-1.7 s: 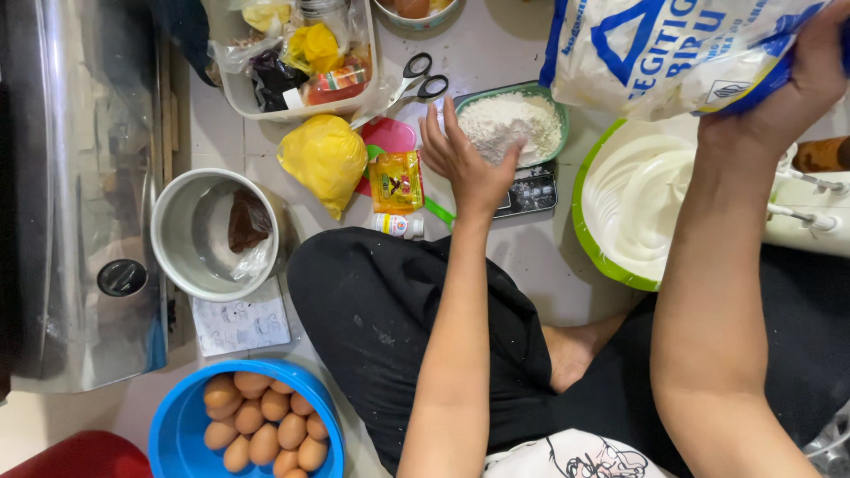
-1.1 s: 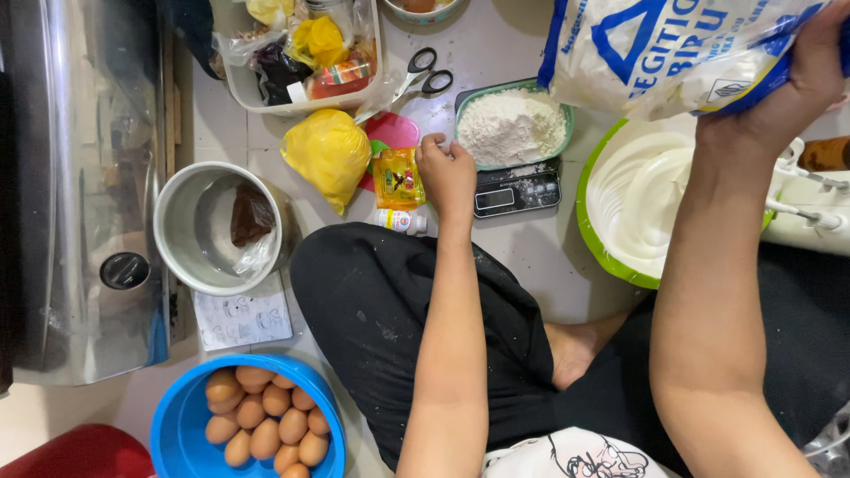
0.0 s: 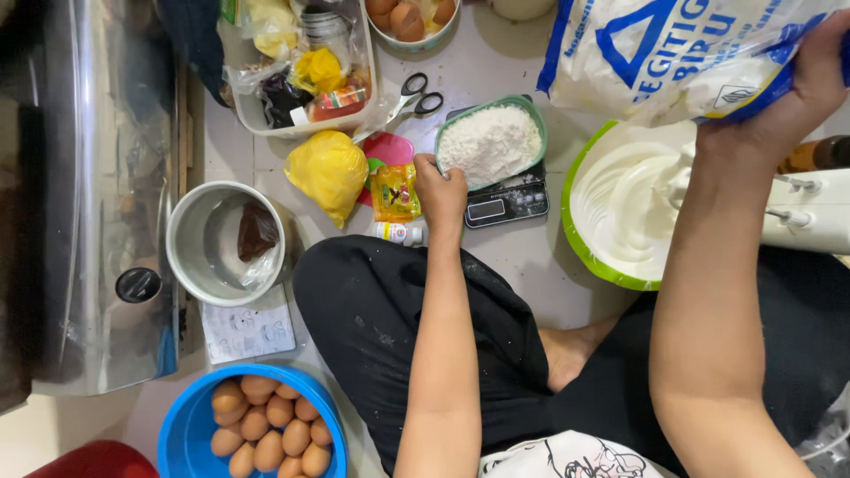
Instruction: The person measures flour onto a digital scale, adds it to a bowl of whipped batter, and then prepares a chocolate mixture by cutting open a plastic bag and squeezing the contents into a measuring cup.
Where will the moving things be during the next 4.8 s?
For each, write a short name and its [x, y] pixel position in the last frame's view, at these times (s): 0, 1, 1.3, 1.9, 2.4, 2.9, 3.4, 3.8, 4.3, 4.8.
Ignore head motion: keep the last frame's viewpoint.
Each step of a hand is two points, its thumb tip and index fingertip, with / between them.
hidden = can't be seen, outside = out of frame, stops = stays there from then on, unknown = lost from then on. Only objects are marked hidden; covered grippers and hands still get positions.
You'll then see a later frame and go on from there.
blue and white flour bag: [691, 56] [840, 72] [838, 73] [844, 74] [848, 74] outside outside outside outside [744, 66]
mint green plastic tray: [491, 142] [635, 170] [652, 169] [686, 162] [716, 170] [727, 165] [725, 173] [765, 185] [713, 139] [511, 152]
left hand: [447, 175]/[436, 164] [568, 194]/[555, 176] [583, 195]/[576, 180] [595, 184]/[609, 170] [587, 196]/[602, 183] [592, 194]/[604, 187] [581, 192]/[592, 184] [599, 191]/[616, 183] [572, 189]/[555, 146] [458, 175]/[442, 154]
right hand: [835, 23]/outside outside outside unknown

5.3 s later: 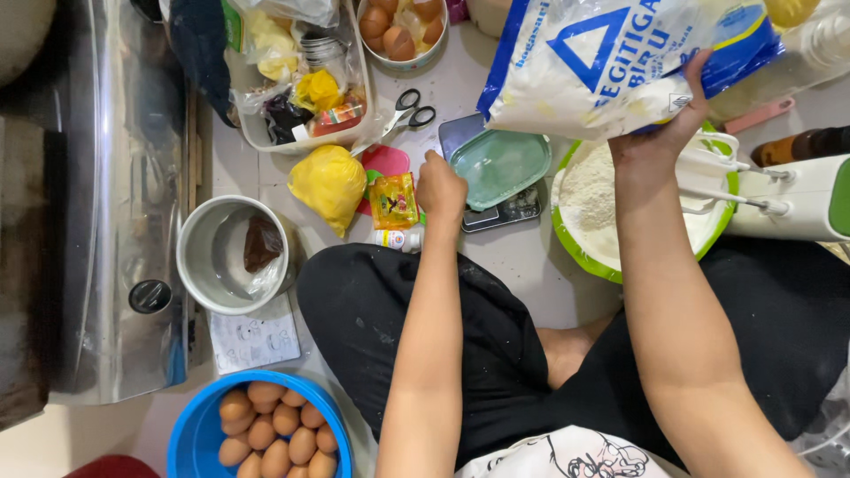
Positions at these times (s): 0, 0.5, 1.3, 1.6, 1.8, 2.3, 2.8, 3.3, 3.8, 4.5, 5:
blue and white flour bag: [624, 64] [627, 68] [620, 79] [602, 84] [564, 83] [508, 79] [502, 80] [484, 78] [474, 80] [493, 74] [491, 76]
mint green plastic tray: [501, 166] [485, 149] stops
left hand: [447, 179]/[437, 165] [439, 150]/[431, 138] [525, 217]/[517, 191] [454, 135]/[442, 116] [452, 106]/[464, 87] [451, 98]/[442, 80] [451, 104]/[446, 90] [445, 96]/[436, 82] [413, 101]/[413, 93] [433, 92]/[440, 78] [420, 100]/[444, 105]
right hand: [701, 52]/[674, 19] [688, 45]/[663, 14] [687, 56]/[666, 25] [661, 56]/[636, 29] [621, 54]/[610, 38] [514, 111]/[588, 11] [502, 104]/[527, 52] [483, 82]/[510, 30] [480, 87]/[508, 41] [493, 88]/[539, 45] [504, 97]/[557, 60]

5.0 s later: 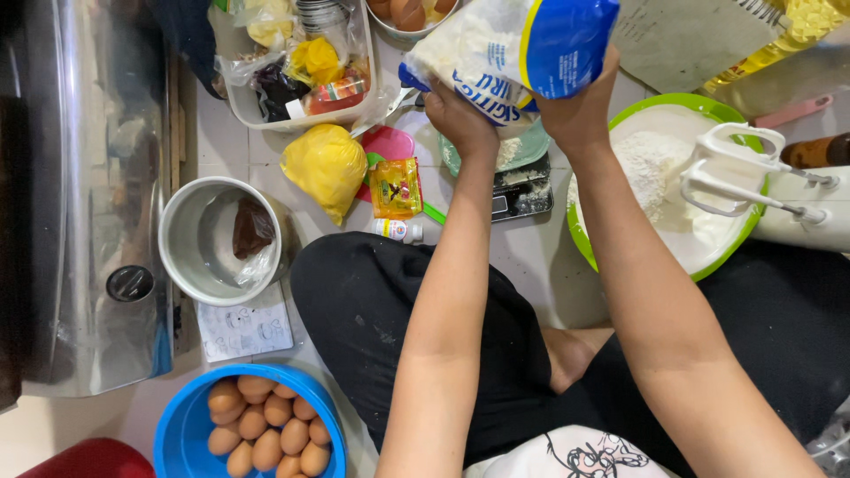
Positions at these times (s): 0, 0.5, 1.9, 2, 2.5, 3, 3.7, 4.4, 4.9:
blue and white flour bag: [511, 53] [517, 57] [543, 52] [535, 50] [513, 54] [556, 48] [608, 27] [600, 22] [683, 15]
left hand: [430, 77]/[456, 84] [443, 77]/[459, 75] [454, 76]/[469, 78] [455, 72]/[472, 78] [427, 72]/[451, 73] [455, 54]/[468, 42] [489, 40]/[502, 41] outside [638, 10]/outside
right hand: [525, 78]/[589, 39] [520, 78]/[563, 41] [516, 87]/[554, 33] [514, 85]/[552, 32] [508, 80]/[563, 34] [540, 71]/[612, 32] [593, 31]/[642, 2] [642, 39]/[592, 23] [681, 52]/[699, 46]

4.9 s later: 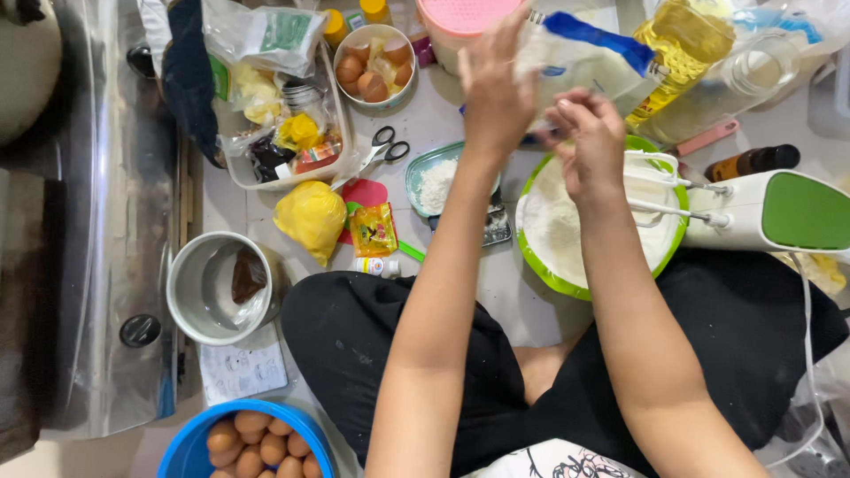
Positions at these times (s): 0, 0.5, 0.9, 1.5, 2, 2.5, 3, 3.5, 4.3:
blue and white flour bag: [571, 77] [536, 101] [427, 85] [418, 81] stops
mint green plastic tray: [438, 181] [438, 181] [443, 186] [527, 185] [659, 156] [693, 185] [708, 195] [741, 180] [717, 181]
left hand: [531, 77]/[526, 18] [408, 204]/[397, 198] [414, 213]/[409, 206] [477, 211]/[468, 186] [557, 196]/[556, 168] [577, 228]/[561, 168] [554, 179]/[549, 173] [559, 168]/[555, 165] [539, 177]/[542, 168]
right hand: [565, 104]/[577, 99] [549, 56]/[551, 42] [445, 51]/[436, 19] [593, 140]/[597, 120] [699, 132]/[693, 110] [741, 133]/[735, 128] [756, 158]/[755, 155] [783, 156]/[777, 157] [777, 168]/[758, 157]

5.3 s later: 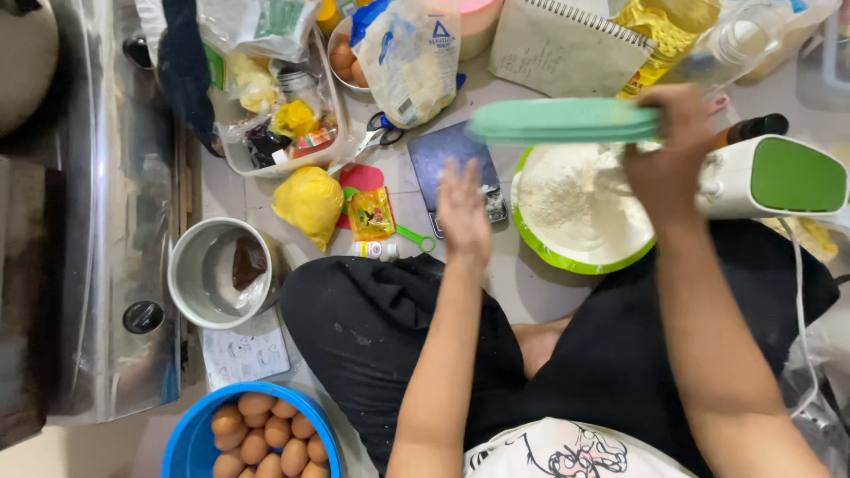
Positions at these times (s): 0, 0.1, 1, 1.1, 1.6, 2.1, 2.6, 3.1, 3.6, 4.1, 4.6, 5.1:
mint green plastic tray: [564, 122] [651, 100] [436, 183] [437, 178] [424, 175] stops
small plastic bag of chocolate: [248, 266] [248, 266] [248, 266] [248, 266] [248, 266] [248, 266] [248, 266] [248, 266] [248, 266] [241, 269] [237, 260] [353, 275]
left hand: [441, 181]/[447, 161] [471, 162]/[480, 142] [400, 207]/[386, 199] [408, 203]/[382, 198] [454, 210]/[483, 194] [471, 222]/[469, 197] [517, 257]/[521, 223] [356, 251]/[347, 247] [256, 282]/[245, 288] [231, 274]/[236, 270] [197, 269]/[200, 268] [322, 282]/[335, 288]
right hand: [629, 114]/[634, 106] [687, 106]/[697, 102] [487, 207]/[491, 181] [498, 212]/[498, 187] [484, 268]/[464, 219] [504, 282]/[470, 194] [649, 175]/[543, 152] [431, 281]/[413, 262] [379, 294]/[365, 279] [386, 292]/[372, 277] [392, 288]/[378, 272] [393, 305]/[382, 237]

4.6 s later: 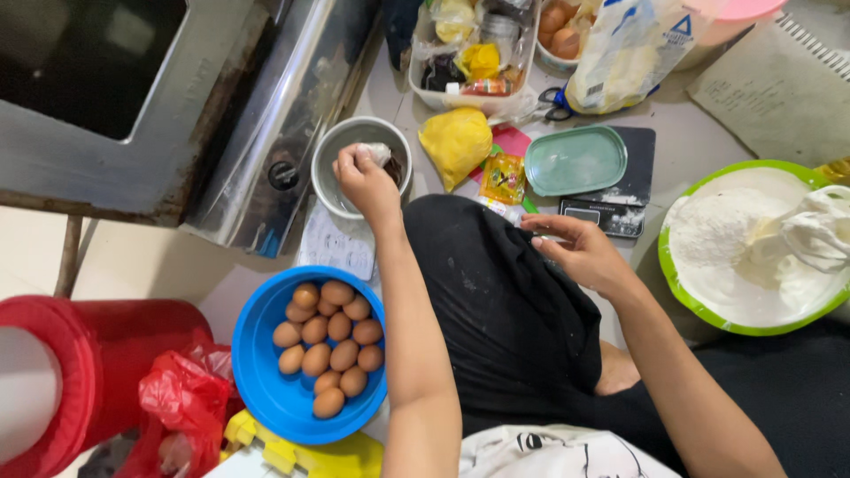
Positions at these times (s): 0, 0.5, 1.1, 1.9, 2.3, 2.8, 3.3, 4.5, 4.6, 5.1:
small plastic bag of chocolate: [384, 162] [521, 210] [612, 291] [633, 294] [640, 259] [640, 259] hidden hidden hidden hidden
left hand: [360, 152]/[362, 153] [517, 198]/[523, 209] [619, 276]/[616, 275] [634, 290]/[655, 282] outside outside unknown
right hand: [533, 243]/[524, 223] [537, 256]/[564, 188] [659, 320]/[645, 298] [668, 315]/[655, 282] outside outside unknown

